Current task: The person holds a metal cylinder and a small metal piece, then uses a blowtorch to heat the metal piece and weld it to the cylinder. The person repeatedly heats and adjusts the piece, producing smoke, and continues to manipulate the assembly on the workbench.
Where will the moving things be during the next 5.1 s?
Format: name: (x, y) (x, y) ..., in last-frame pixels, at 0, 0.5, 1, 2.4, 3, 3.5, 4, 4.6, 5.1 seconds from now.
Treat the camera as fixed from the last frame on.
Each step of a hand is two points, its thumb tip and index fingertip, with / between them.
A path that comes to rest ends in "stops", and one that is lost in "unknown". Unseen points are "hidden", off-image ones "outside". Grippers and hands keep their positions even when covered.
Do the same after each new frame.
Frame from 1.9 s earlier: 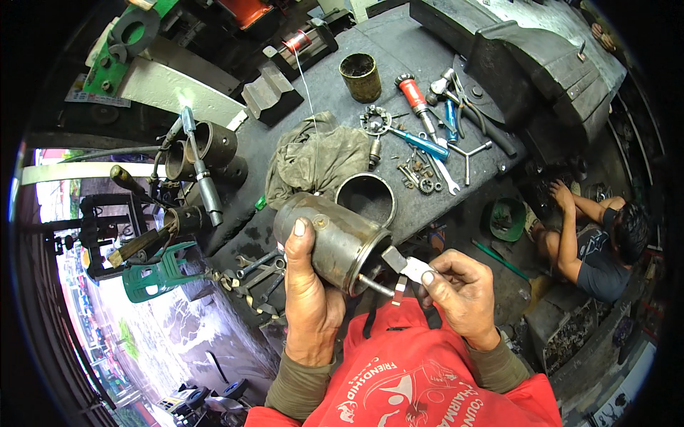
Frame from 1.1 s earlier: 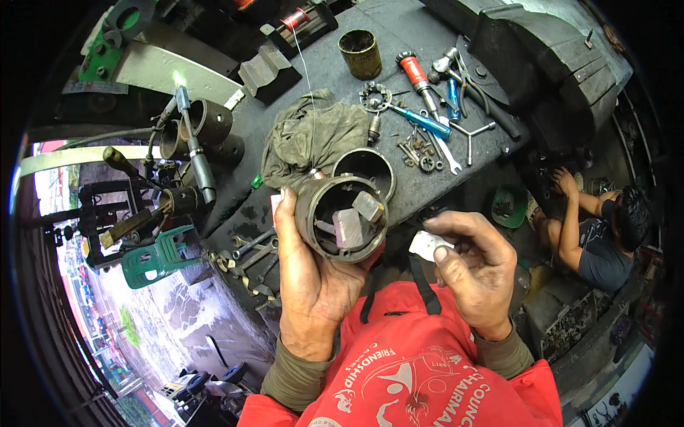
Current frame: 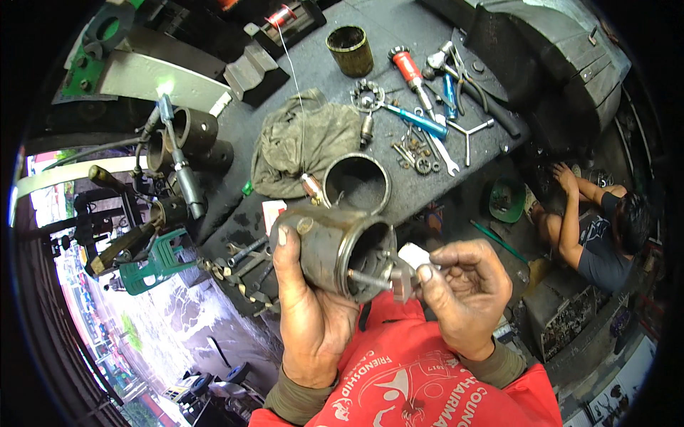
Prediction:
metal cylinder motor housing: (336, 251) (337, 238) (335, 234) (360, 189) (358, 188) (355, 179) (351, 165) (356, 162) (353, 171)
small white card piece: (415, 256) (411, 248) (403, 246) (395, 220) (392, 228) hidden hidden hidden hidden
left hand: (268, 230)/(316, 207) (294, 222)/(317, 191) (293, 220)/(321, 196) (348, 160)/(361, 170) (350, 166)/(355, 173) (374, 175)/(319, 188) (373, 170)/(306, 157) (366, 160)/(293, 148) (357, 234)/(384, 208)
right hand: (424, 273)/(435, 254) (421, 262)/(427, 247) (415, 255)/(418, 244) (401, 228)/(394, 217) (409, 239)/(406, 212) (405, 245)/(394, 230) (392, 237)/(388, 224) (390, 232)/(391, 213) (407, 236)/(396, 219)

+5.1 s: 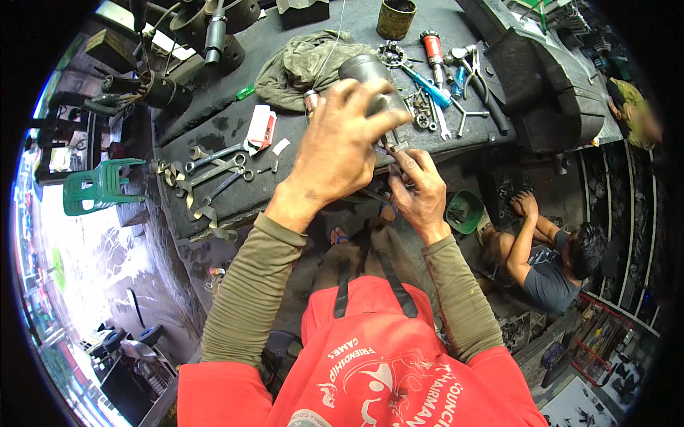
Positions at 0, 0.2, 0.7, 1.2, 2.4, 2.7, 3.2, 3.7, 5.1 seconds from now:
metal cylinder motor housing: (373, 90) (373, 89) (368, 90) (371, 91) (365, 91) (363, 90) (364, 94) (356, 99) (364, 96)
small white card piece: hidden hidden hidden (403, 127) (392, 117) stops
left hand: (362, 138)/(403, 114) (384, 138)/(401, 126) (382, 138)/(401, 124) (396, 126)/(404, 109) (387, 83)/(353, 58) (389, 78)/(353, 58) (378, 68)/(329, 56) (275, 160)/(263, 148) (390, 62)/(384, 43)
right hand: (395, 173)/(393, 149) (395, 177)/(393, 146) (391, 176)/(389, 146) (384, 167)/(389, 145) (397, 125)/(394, 110) (400, 118)/(397, 104) (423, 147)/(415, 148) (446, 182)/(456, 163) (459, 172)/(455, 160)

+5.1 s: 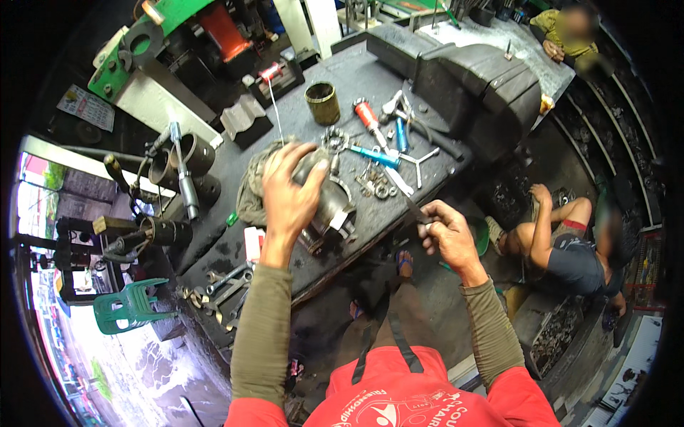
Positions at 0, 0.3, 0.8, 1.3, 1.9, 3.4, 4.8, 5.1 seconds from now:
metal cylinder motor housing: (324, 193) (333, 199) (337, 203) (335, 200) (329, 202) (337, 200) (338, 198) (331, 195)
thin flat metal blade: (415, 209) (377, 229) hidden hidden hidden (357, 225) (418, 221) (400, 134)
left hand: (324, 165)/(313, 148) (338, 174)/(330, 163) (338, 172)/(329, 164) (338, 175)/(332, 167) (333, 174)/(327, 169) (337, 173)/(330, 168) (355, 184)/(302, 175) (341, 189)/(301, 173)
right hand: (426, 223)/(419, 215) (398, 239)/(396, 232) (389, 234)/(367, 217) (393, 230)/(370, 217) (386, 235)/(371, 220) (391, 233)/(371, 219) (432, 235)/(430, 227) (419, 150)/(409, 138)

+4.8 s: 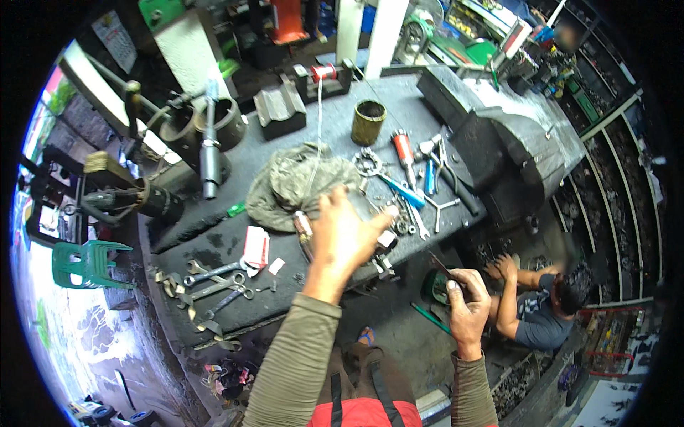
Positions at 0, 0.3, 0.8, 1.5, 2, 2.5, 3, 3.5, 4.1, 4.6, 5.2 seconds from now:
thin flat metal blade: (440, 265) (448, 180) (422, 144) (392, 109) (439, 245) (395, 243) (399, 246) (397, 246) (420, 146) (399, 121) hidden
left hand: (392, 214)/(334, 188) (377, 215)/(337, 186) (374, 217)/(327, 191) (366, 209)/(327, 194) (370, 190)/(321, 175) (346, 200)/(298, 190) (301, 330)/(284, 322) (305, 373)/(295, 367) (303, 383)/(293, 379) (317, 403)/(307, 401) (323, 384)/(314, 383)
right hand: (451, 281)/(450, 273) (460, 199)/(455, 186) (376, 108)/(375, 106) (406, 103)/(406, 105) (451, 249)/(446, 241) (413, 253)/(410, 243) (417, 254)/(414, 245) (416, 255)/(415, 246) (436, 160)/(434, 152) (417, 132)/(414, 127) (428, 156)/(432, 145)

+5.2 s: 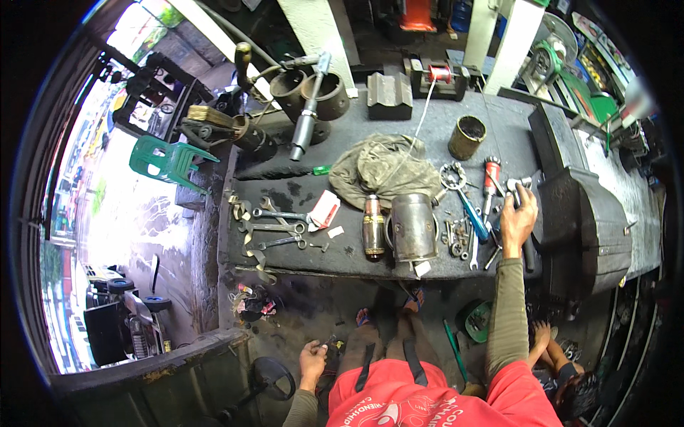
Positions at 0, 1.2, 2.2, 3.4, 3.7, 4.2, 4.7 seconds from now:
large soldering iron with metal handle: (311, 106) (398, 87) (484, 123) (398, 98) (395, 92) (396, 95) (390, 93)
left hand: (325, 346)/(319, 342) (170, 192)/(168, 180) (237, 87)/(241, 80) (249, 94)/(251, 86) (251, 88)/(250, 82) stops
right hand: (512, 193)/(520, 185) (416, 117)/(432, 116) (497, 120)/(496, 117) (416, 134)/(422, 131) (412, 129)/(419, 127) (409, 129)/(417, 130) (404, 129)/(410, 129)

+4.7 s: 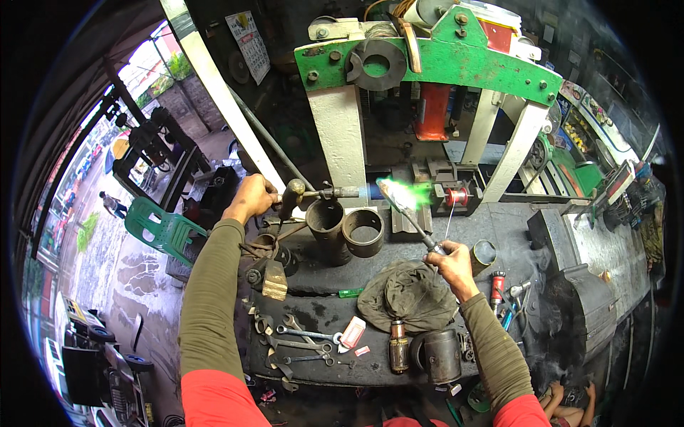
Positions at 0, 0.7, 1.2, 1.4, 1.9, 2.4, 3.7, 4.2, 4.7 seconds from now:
large soldering iron with metal handle: (417, 224) (416, 224) (417, 226) (414, 223) (408, 234) (368, 232) (355, 253) stops
solder wire strand: (448, 224) (448, 224) (448, 224) (448, 224) (448, 224) (448, 224) (392, 371) (382, 341) (384, 319)
left hand: (278, 200)/(274, 195) (278, 200)/(273, 196) (234, 168)/(236, 171) (153, 245)/(152, 229) (391, 346)/(387, 340) (377, 345)/(385, 341) (366, 401)/(378, 392) (351, 379)/(349, 372) (363, 347)/(359, 341)
right hand: (427, 258)/(431, 255) (424, 259)/(428, 258) (424, 257)/(427, 258) (422, 253)/(426, 257) (409, 253)/(412, 262) (351, 248)/(357, 251) (384, 422)/(388, 418) outside/(433, 421) outside

